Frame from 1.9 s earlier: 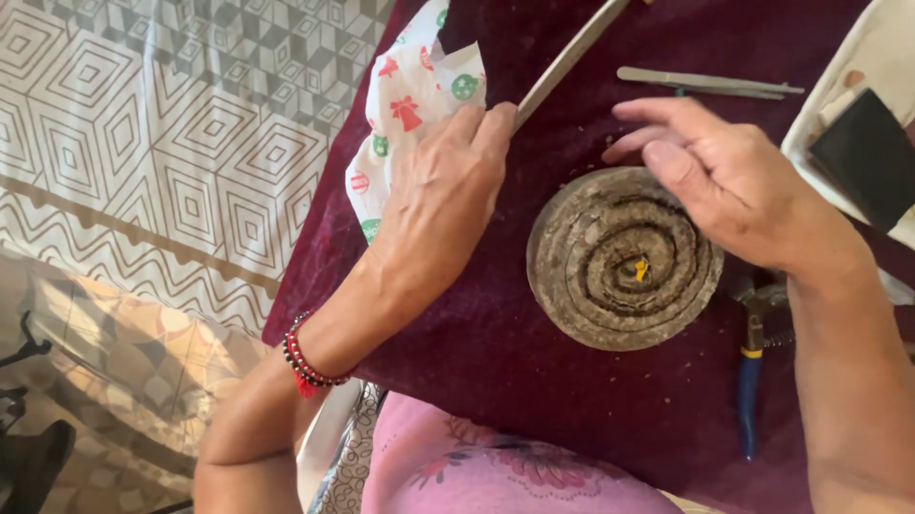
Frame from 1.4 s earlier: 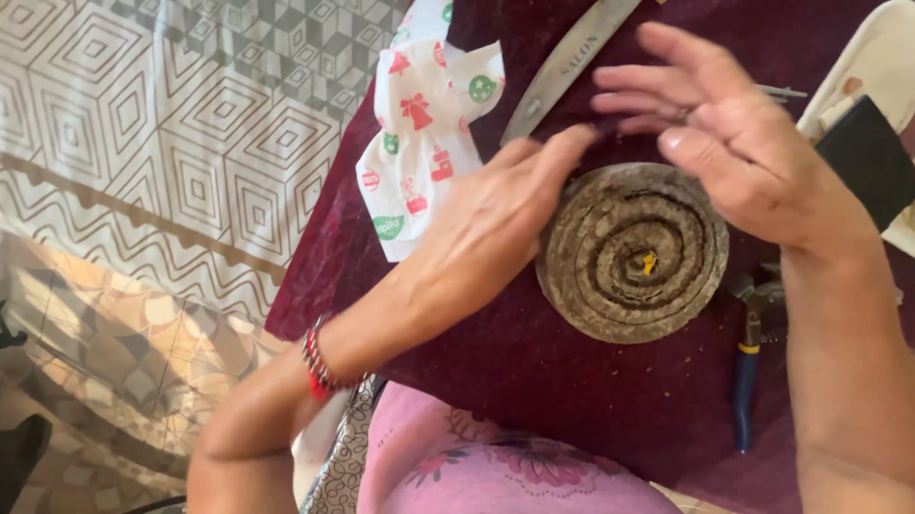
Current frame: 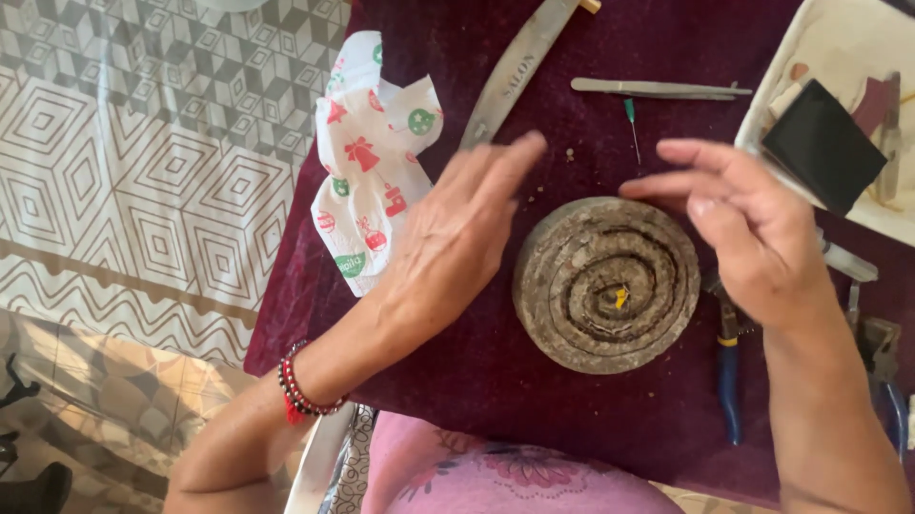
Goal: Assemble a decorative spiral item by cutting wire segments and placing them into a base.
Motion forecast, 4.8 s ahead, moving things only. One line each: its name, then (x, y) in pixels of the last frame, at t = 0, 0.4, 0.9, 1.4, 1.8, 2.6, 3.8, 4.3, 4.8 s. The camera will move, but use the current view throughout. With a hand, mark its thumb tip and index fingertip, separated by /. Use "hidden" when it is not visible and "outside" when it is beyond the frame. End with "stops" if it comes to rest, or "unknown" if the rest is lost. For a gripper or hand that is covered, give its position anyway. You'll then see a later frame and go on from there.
tiny silver metal piece: hidden hidden (613, 231) (612, 258) (615, 261) (609, 269) (593, 239) (594, 238) (581, 252)
left hand: (498, 200)/(531, 144) (547, 181)/(529, 182) (613, 240)/(609, 241) (612, 267)/(616, 259) (615, 276)/(603, 263) (606, 280)/(613, 279) (604, 237)/(608, 241) (605, 241)/(602, 247) (550, 236)/(578, 177)
right hand: (686, 202)/(652, 158) (679, 191)/(659, 152) (633, 238)/(679, 190) (623, 262)/(679, 190) (634, 266)/(729, 190) (622, 275)/(719, 234) (731, 142)/(780, 102) (727, 151)/(757, 120) (637, 357)/(652, 335)

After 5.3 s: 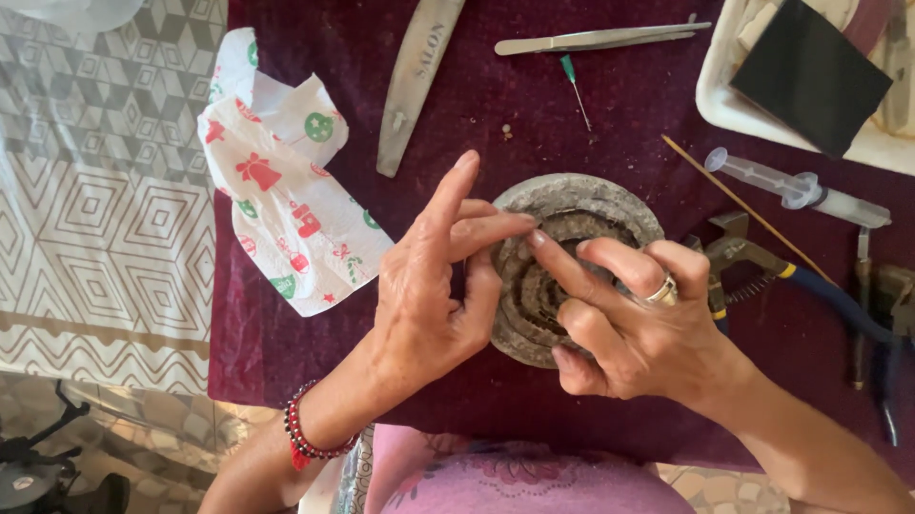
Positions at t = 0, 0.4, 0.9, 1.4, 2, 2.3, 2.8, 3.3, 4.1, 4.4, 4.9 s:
left hand: (476, 249)/(474, 171) (481, 244)/(480, 173) (484, 241)/(487, 172) (483, 244)/(493, 173) (486, 246)/(496, 169) (486, 246)/(480, 166) (441, 225)/(394, 145) (444, 228)/(400, 146) (499, 276)/(531, 254) (489, 296)/(512, 274) (613, 344)/(627, 317)
right hand: (560, 353)/(584, 320) (557, 347)/(583, 316) (559, 342)/(581, 317) (559, 335)/(580, 313) (690, 321)/(664, 307) (684, 264)/(668, 268) (684, 238)/(666, 259) (710, 226)/(676, 257) (863, 298)/(767, 289) (826, 281)/(793, 293) (667, 298)/(694, 284)

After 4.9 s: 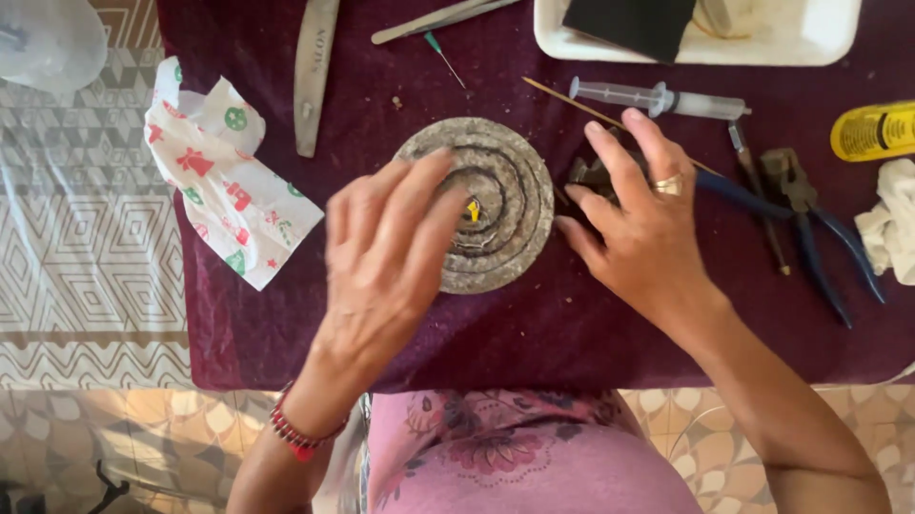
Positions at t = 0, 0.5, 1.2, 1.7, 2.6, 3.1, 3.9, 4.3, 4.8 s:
pliers with blue and yellow handles: (708, 183) (628, 171) (657, 181) (687, 146) (639, 169) (644, 165) (661, 166) (639, 176) (640, 180)
small black piece: hidden hidden hidden (577, 119) hidden hidden (583, 189) stops
small wire segment: hidden hidden hidden hidden (573, 115) (580, 120) (586, 111) (590, 121) (596, 130)
left hand: (461, 216)/(467, 191) (602, 205)/(595, 157) (605, 167)/(613, 94) (575, 131)/(577, 94) (571, 139)/(571, 113) (581, 134)/(584, 109) (572, 124)/(584, 122) (574, 132)/(587, 119) (581, 139)/(596, 131)
right hand: (559, 210)/(575, 190) (604, 210)/(606, 200) (656, 284)/(717, 158) (670, 178)/(696, 145) (636, 204)/(647, 161) (638, 200)/(655, 184) (654, 212)/(662, 158) (643, 222)/(647, 161) (642, 221)/(647, 168)

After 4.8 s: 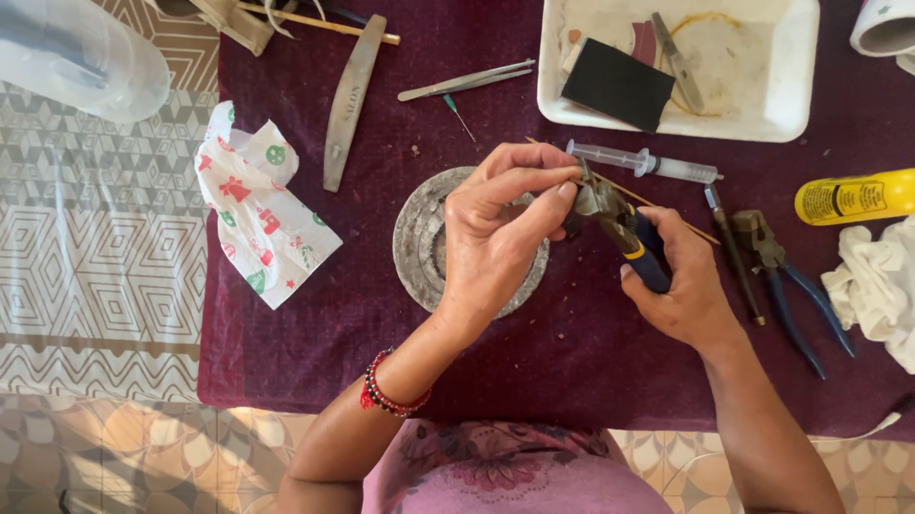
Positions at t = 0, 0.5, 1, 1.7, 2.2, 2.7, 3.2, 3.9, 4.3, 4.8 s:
pliers with blue and yellow handles: (626, 230) (632, 223) (629, 215) (624, 213) (623, 216) (627, 216) (625, 217) (700, 201) (702, 200) (715, 189)
small wire segment: (582, 181) (592, 166) hidden hidden hidden hidden hidden hidden (583, 203) hidden
left hand: (570, 188)/(582, 182) (573, 167)/(599, 144) (566, 159)/(590, 149) (556, 161)/(581, 147) (561, 166)/(584, 144) (570, 171)/(587, 150) (569, 170)/(584, 144) (562, 163)/(590, 165) (595, 216)/(568, 169) (632, 211)/(612, 192)
right hand: (626, 265)/(631, 218) (633, 261)/(643, 220) (637, 263)/(660, 219) (628, 261)/(649, 202) (628, 263)/(644, 203) (632, 261)/(642, 211) (633, 258)/(644, 218) (661, 247)/(670, 213) (666, 246)/(675, 205) (672, 244)/(685, 196)

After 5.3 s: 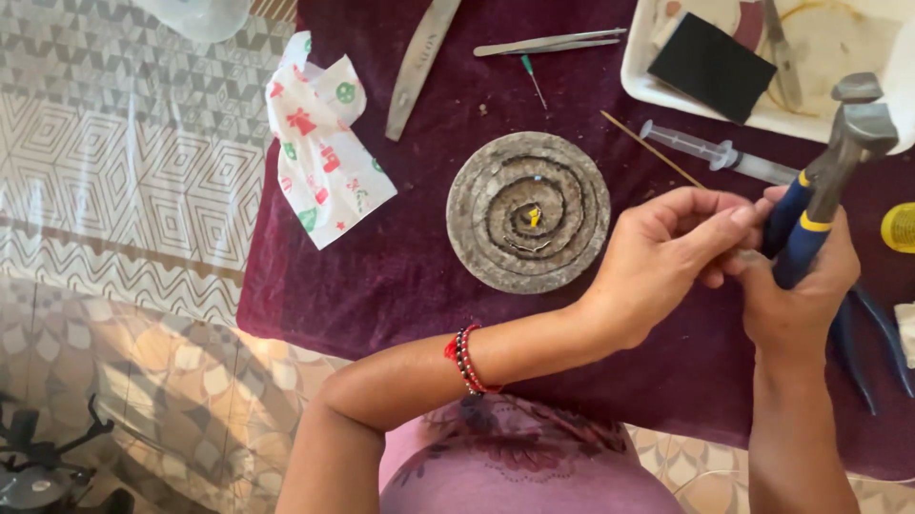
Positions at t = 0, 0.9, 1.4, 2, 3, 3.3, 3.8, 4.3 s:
pliers with blue and yellow handles: (823, 188) (738, 224) (731, 226) (719, 236) (688, 241) (695, 238) (692, 240) (686, 240)
left hand: (738, 207)/(746, 212) (667, 178)/(671, 160) (676, 193)/(684, 160) (667, 181)/(686, 159) (673, 165)/(702, 161) (668, 160)/(717, 124) (666, 184)/(685, 152) (658, 181)/(685, 158)
right hand: (741, 240)/(773, 199) (707, 261)/(723, 214) (699, 269)/(715, 209) (693, 273)/(704, 220) (679, 289)/(674, 234) (684, 284)/(672, 261) (681, 284)/(671, 269) (675, 290)/(665, 281)

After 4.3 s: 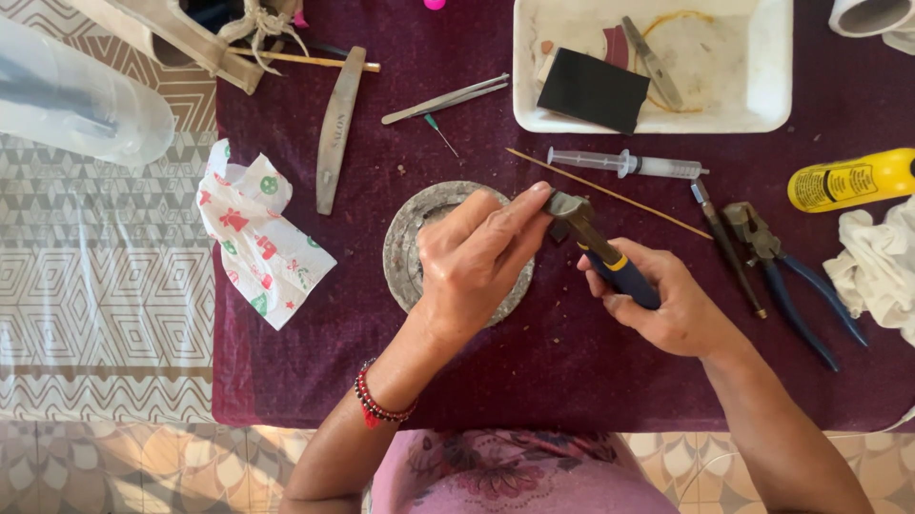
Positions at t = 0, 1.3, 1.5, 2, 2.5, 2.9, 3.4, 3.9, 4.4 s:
pliers with blue and yellow handles: (600, 247) (589, 243) (582, 248) (616, 244) (606, 250) stops
clear plastic syringe: (626, 163) (626, 163) (626, 163) (626, 163) (626, 163) (626, 163) (595, 157) (643, 155) (524, 190)
left hand: (541, 208)/(550, 187) (524, 198)/(526, 185) (511, 203)/(515, 191) (438, 202)/(428, 197) (379, 262)/(373, 259) (408, 285)/(387, 275) (343, 287)/(355, 291) (323, 256)/(328, 254) (401, 286)/(390, 273)
right hand: (603, 296)/(589, 290) (591, 309)/(571, 300) (589, 316)/(565, 287) (610, 320)/(625, 220) (581, 309)/(629, 238) (469, 221)/(467, 220) (586, 177)/(574, 165) (615, 171)/(598, 144) (487, 197)/(474, 177)

